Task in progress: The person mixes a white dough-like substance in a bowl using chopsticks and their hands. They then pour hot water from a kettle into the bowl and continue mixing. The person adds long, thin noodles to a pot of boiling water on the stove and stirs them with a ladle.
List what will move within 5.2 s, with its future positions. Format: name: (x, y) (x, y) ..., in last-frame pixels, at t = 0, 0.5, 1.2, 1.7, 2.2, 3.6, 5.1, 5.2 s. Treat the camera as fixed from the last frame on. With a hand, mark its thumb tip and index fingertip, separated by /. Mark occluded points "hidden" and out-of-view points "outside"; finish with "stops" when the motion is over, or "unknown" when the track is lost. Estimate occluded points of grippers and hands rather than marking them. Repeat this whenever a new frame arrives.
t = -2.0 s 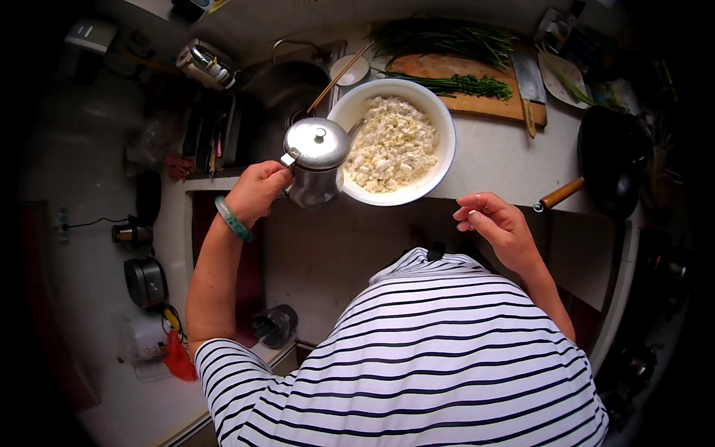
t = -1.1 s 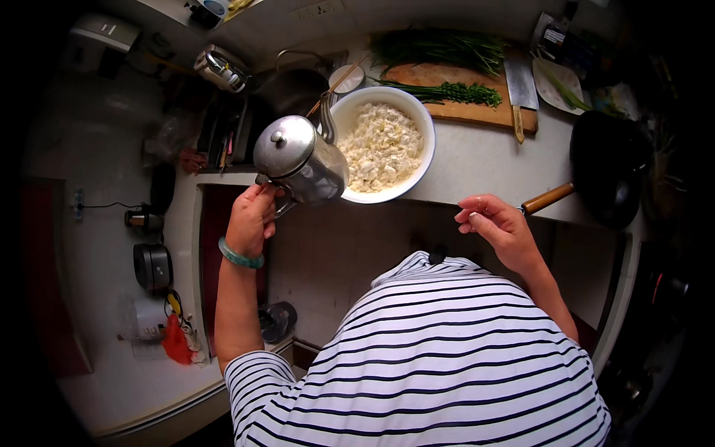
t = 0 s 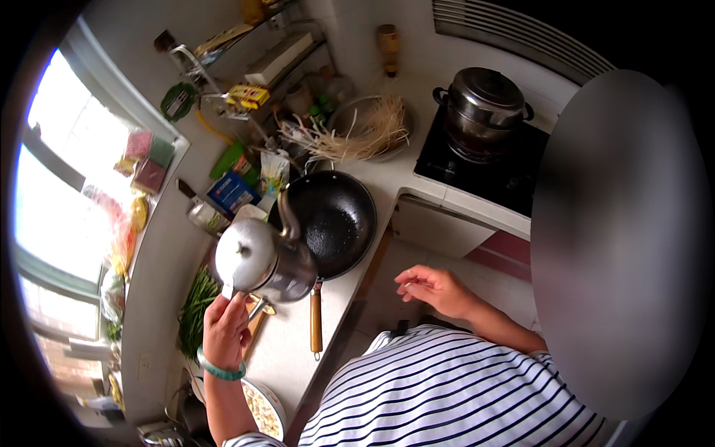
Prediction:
small steel gooseneck kettle: (268, 261) (406, 73) (393, 40) (381, 70) (383, 77) stops
domed steel pot lid with black knob: (487, 93) (487, 93) (487, 93) (487, 93) (487, 93) (496, 85) (592, 149) (592, 149)
left hand: (237, 293)/(247, 304) (356, 93)/(362, 105) (376, 48)/(379, 54) (369, 79)/(371, 83) (370, 91)/(371, 94) (494, 72)/(497, 60) (562, 118)/(562, 103) (547, 115)/(546, 100)
right hand: (407, 288)/(398, 281) (496, 198)/(487, 194) (525, 156)/(519, 152) (517, 133)/(512, 131) (509, 126)/(504, 124) unknown

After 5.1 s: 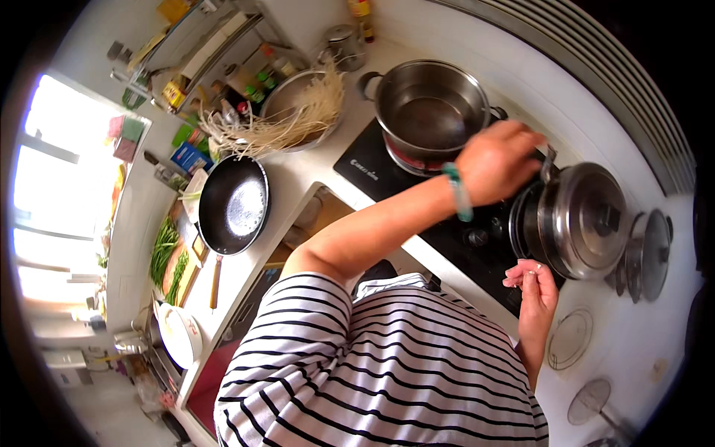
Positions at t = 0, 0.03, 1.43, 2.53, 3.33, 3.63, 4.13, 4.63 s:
small bunch of long thin noodles: (285, 121) (285, 121) (285, 121) (285, 121) (285, 121) (285, 121) (306, 127) (296, 122)
left hand: (531, 166)/(540, 141) (503, 153)/(509, 127) (199, 261)/(197, 252) (160, 337)/(161, 333) (153, 274)/(148, 266) (235, 176)/(229, 162) (319, 142)/(308, 114) (301, 120)/(302, 110)
right hand: (532, 269)/(521, 264) (528, 262)/(515, 259) (204, 260)/(201, 266) (150, 323)/(155, 328) (178, 268)/(179, 268) (259, 191)/(257, 192) unknown

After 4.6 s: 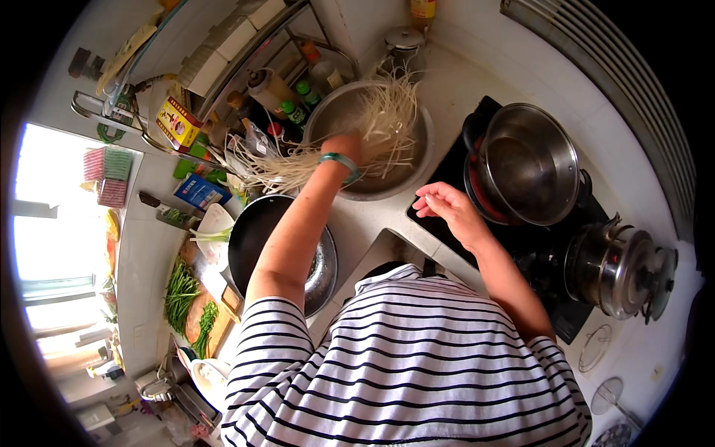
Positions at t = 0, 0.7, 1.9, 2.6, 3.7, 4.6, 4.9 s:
small bunch of long thin noodles: (344, 149) (327, 97) (479, 133) (509, 177) (524, 152) (518, 172) (518, 172)
large bunch of long thin noodles: (373, 153) (373, 153) (373, 153) hidden (394, 144) (388, 153) (386, 160)
left hand: (355, 148)/(352, 134) (342, 117)/(336, 89) (503, 173)/(502, 162) (537, 151)/(566, 123) (373, 126)/(346, 111) (380, 134)/(361, 144) (383, 137)/(375, 151)
right hand: (428, 196)/(419, 197) (427, 169)/(422, 159) (534, 195)/(533, 157) (533, 217)/(536, 157) (511, 167)/(516, 151) (410, 184)/(431, 143) (403, 187)/(429, 155)

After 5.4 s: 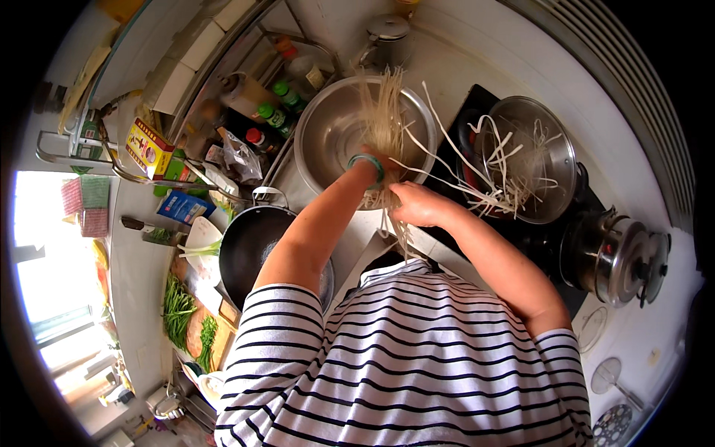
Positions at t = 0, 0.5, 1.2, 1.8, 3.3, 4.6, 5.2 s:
small bunch of long thin noodles: (511, 173) (511, 173) (523, 176) (532, 176) (553, 196) (528, 172) (524, 171)
large bunch of long thin noodles: (385, 156) (389, 154) (358, 148) (355, 133) (478, 150) (513, 154) (510, 164)
left hand: (396, 173)/(388, 165) (401, 170)/(376, 150) (372, 156)/(363, 140) (384, 146)/(387, 108) (500, 156)/(502, 126) (336, 176)/(302, 155) (351, 168)/(337, 148)
right hand: (392, 216)/(393, 188) (446, 174)/(457, 140) (527, 197)/(530, 171) (533, 188)/(532, 173) (544, 227)/(550, 207) (516, 150)/(513, 145) (518, 180)/(521, 156)

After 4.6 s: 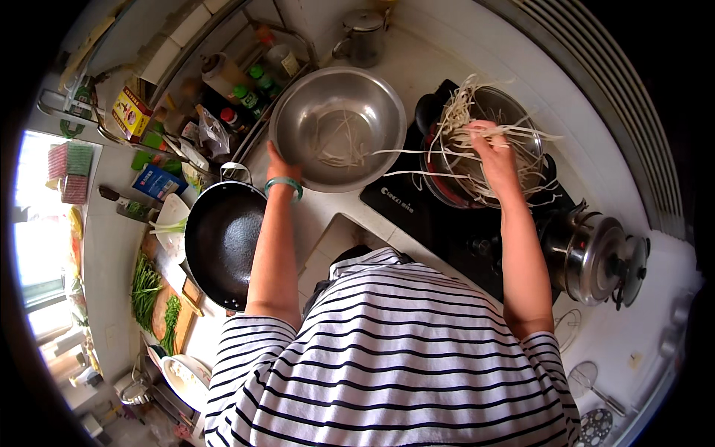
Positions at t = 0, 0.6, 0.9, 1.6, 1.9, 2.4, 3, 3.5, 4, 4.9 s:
small bunch of long thin noodles: (489, 159) (487, 160) (487, 160) (487, 160) (487, 160) (487, 160) (475, 155) (491, 169) stops
large bunch of long thin noodles: (467, 134) (463, 143) (468, 136) (492, 147) (494, 151) (474, 144) (456, 147) (475, 161) stops
large stainless steel basin: (338, 129) (322, 136) (322, 136) (322, 136) (322, 136) (322, 136) (322, 136) (322, 136) (322, 136) (339, 25)
left hand: (296, 163)/(265, 141) (308, 151)/(294, 131) (407, 181)/(409, 163) (479, 168)/(499, 154) (500, 143)/(495, 136) (475, 155)/(468, 152) (522, 144)/(543, 136) (256, 150)/(242, 133) (312, 189)/(316, 195) (296, 138)/(295, 114)
right hand: (473, 132)/(470, 127) (474, 161)/(477, 137) (485, 189)/(487, 179) (525, 218)/(528, 215) (542, 203)/(545, 193) (533, 180)/(540, 164) (503, 155)/(496, 151) (546, 147)/(541, 137) (372, 248)/(362, 238) (477, 86)/(461, 42)

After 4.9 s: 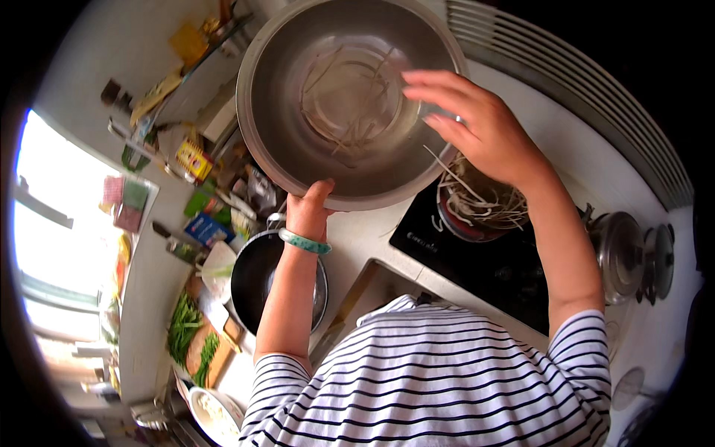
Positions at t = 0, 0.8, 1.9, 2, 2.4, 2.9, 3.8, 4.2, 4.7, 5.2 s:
large stainless steel basin: (352, 98) (485, 74) (482, 80) (482, 80) (478, 77) (472, 70) (429, 57) (412, 65) (329, 127) (342, 165)
left hand: (329, 182)/(327, 167) (448, 113)/(445, 113) (442, 121)/(440, 117) (442, 121)/(440, 117) (434, 115)/(433, 111) (432, 113)/(430, 108) (408, 102)/(394, 105) (388, 110)/(389, 112) (311, 181)/(314, 181) (326, 209)/(328, 210)
right hand: (434, 121)/(415, 96) (490, 110)/(482, 101) (487, 89)/(487, 80) (482, 93)/(479, 82) (483, 134)/(470, 130) (491, 113)/(486, 106) (490, 151)/(481, 133) (519, 155)/(518, 145) (536, 256)/(539, 255) (522, 265)/(525, 263)

